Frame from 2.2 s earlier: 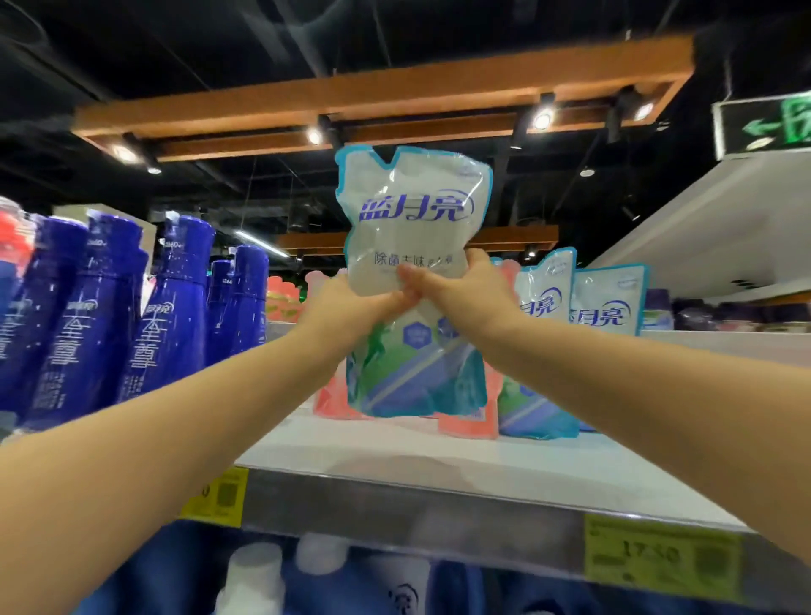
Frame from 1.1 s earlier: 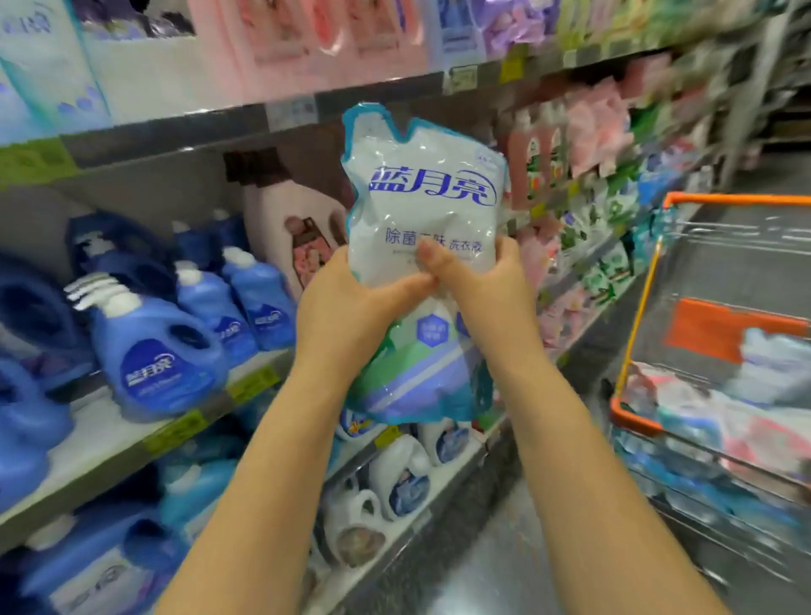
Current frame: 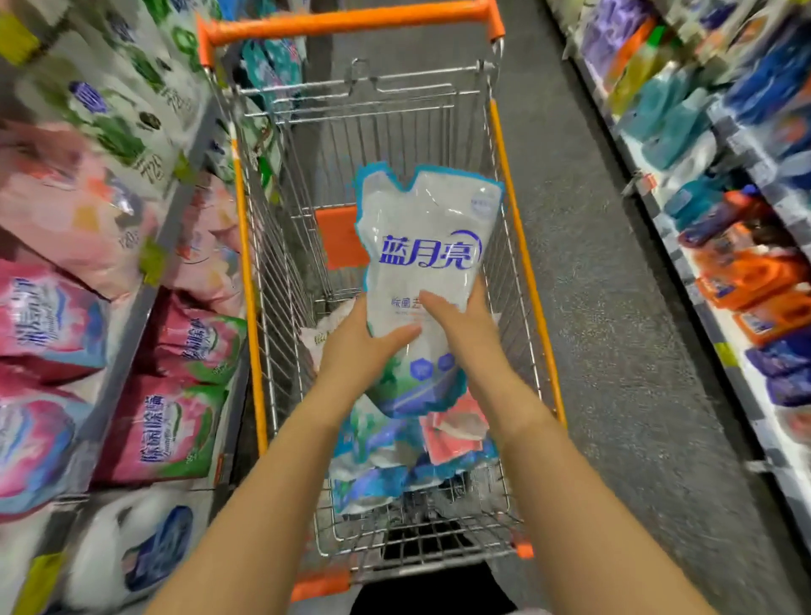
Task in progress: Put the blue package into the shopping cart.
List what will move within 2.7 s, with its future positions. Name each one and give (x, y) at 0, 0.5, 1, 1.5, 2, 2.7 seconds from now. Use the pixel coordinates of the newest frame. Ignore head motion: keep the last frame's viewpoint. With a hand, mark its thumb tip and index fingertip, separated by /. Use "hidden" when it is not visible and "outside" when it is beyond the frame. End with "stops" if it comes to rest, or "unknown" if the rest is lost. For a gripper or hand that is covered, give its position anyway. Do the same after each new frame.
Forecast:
blue and white detergent pouch: (421, 292) (380, 233) (368, 263) (372, 258) (375, 271) (375, 271)
left hand: (417, 322)/(396, 291) (376, 247)/(372, 244) (362, 259)/(363, 271) (367, 249)/(361, 243) (328, 250)/(340, 238) unknown
right hand: (419, 298)/(442, 268) (389, 213)/(384, 227) (369, 256)/(372, 253) (372, 243)/(384, 232) (348, 246)/(343, 229) unknown

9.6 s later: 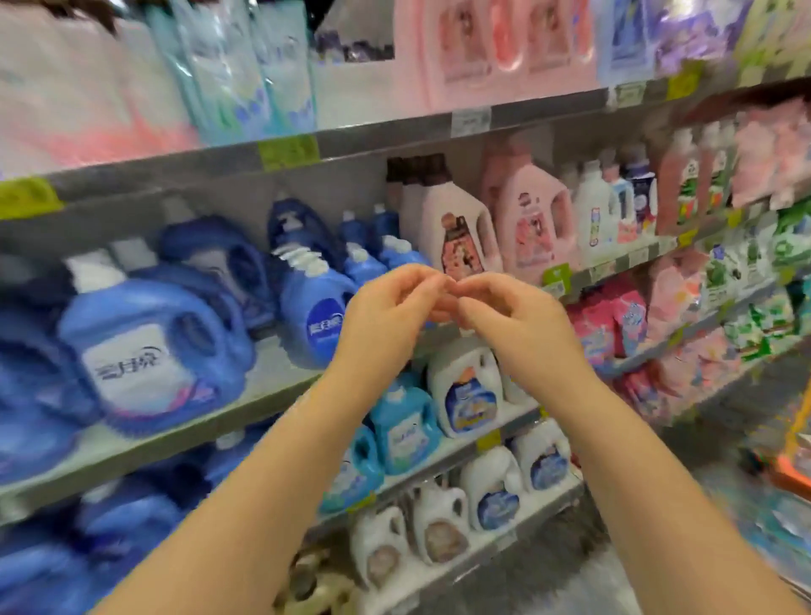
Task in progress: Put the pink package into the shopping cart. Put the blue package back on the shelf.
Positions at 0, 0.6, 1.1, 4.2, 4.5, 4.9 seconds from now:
blue and white detergent pouch: (226, 66) (226, 66) (226, 66) (343, 78) stops
left hand: (446, 269)/(461, 282) (218, 128)/(212, 135) (204, 93)/(189, 86) (343, 109)/(329, 70) (331, 99)/(323, 61) (339, 117)/(349, 102)
right hand: (456, 296)/(439, 289) (212, 146)/(201, 156) (253, 80)/(263, 78) (341, 107)/(348, 65) (336, 110)/(350, 59) (347, 107)/(351, 99)

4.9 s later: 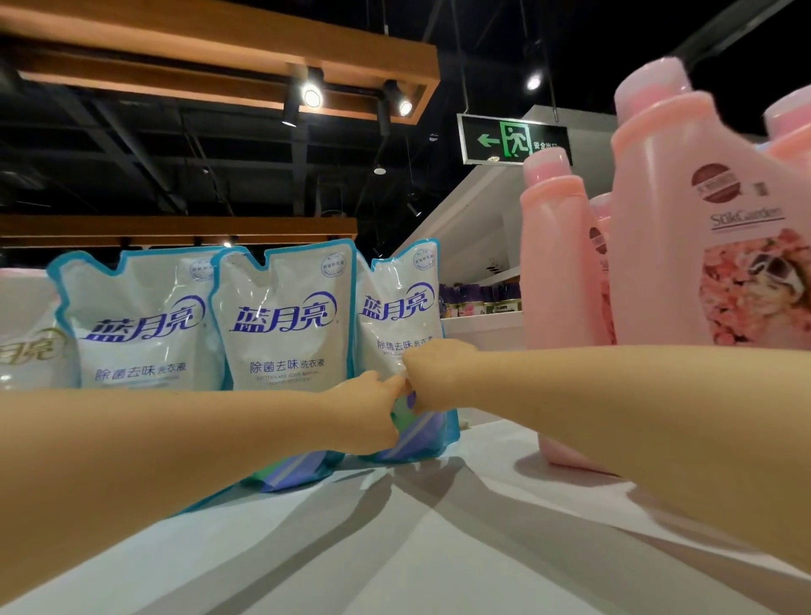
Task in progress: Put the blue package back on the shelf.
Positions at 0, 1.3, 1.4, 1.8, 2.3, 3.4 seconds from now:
left hand: (390, 427)/(413, 389) (330, 406)/(349, 407) (303, 412)/(320, 413) (280, 412)/(301, 392) (276, 413)/(295, 393) (267, 359)/(231, 290)
right hand: (409, 400)/(417, 382) (393, 415)/(394, 403) (366, 418)/(360, 398) (302, 430)/(285, 383) (306, 433)/(294, 385) (305, 376)/(307, 297)

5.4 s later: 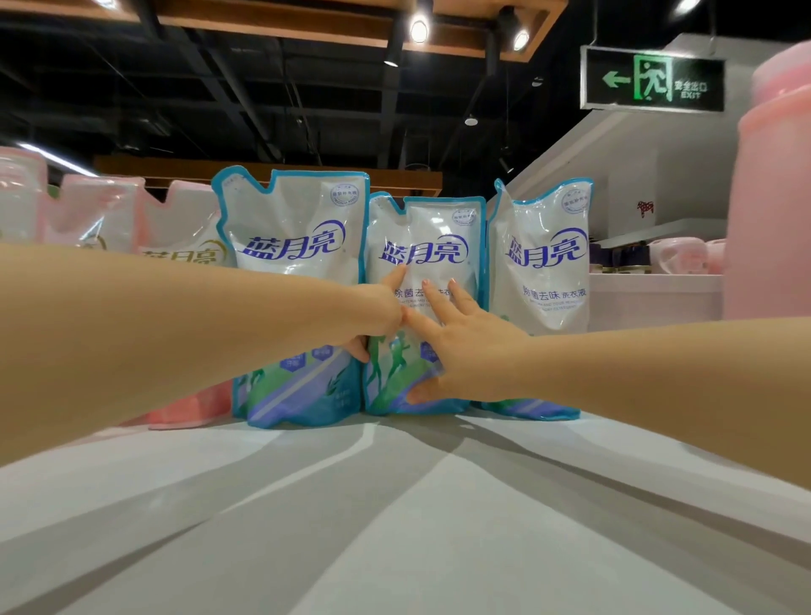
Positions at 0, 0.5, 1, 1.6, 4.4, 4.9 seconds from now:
right hand: (401, 395)/(394, 295) (393, 400)/(397, 290) (411, 398)/(397, 292) (431, 369)/(427, 280) (387, 379)/(374, 336) (76, 367)/(109, 305)

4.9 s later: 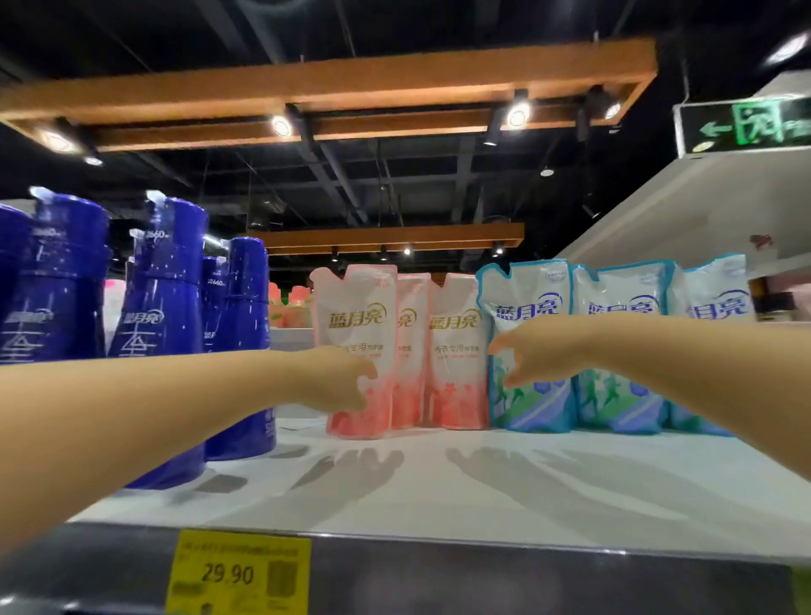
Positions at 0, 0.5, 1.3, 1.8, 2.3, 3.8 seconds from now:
pink and white detergent pouch: (356, 350) (356, 350) (356, 350) (357, 350) (372, 350) (378, 350)
left hand: (362, 404)/(379, 376) (365, 393)/(376, 360) (363, 404)/(375, 384) (349, 388)/(340, 366) (354, 384)/(352, 370) (361, 406)/(383, 407)
right hand: (500, 380)/(481, 350) (440, 358)/(422, 340) (457, 383)/(428, 377) (390, 347)/(392, 350) (401, 338)/(402, 344) (396, 400)/(416, 398)

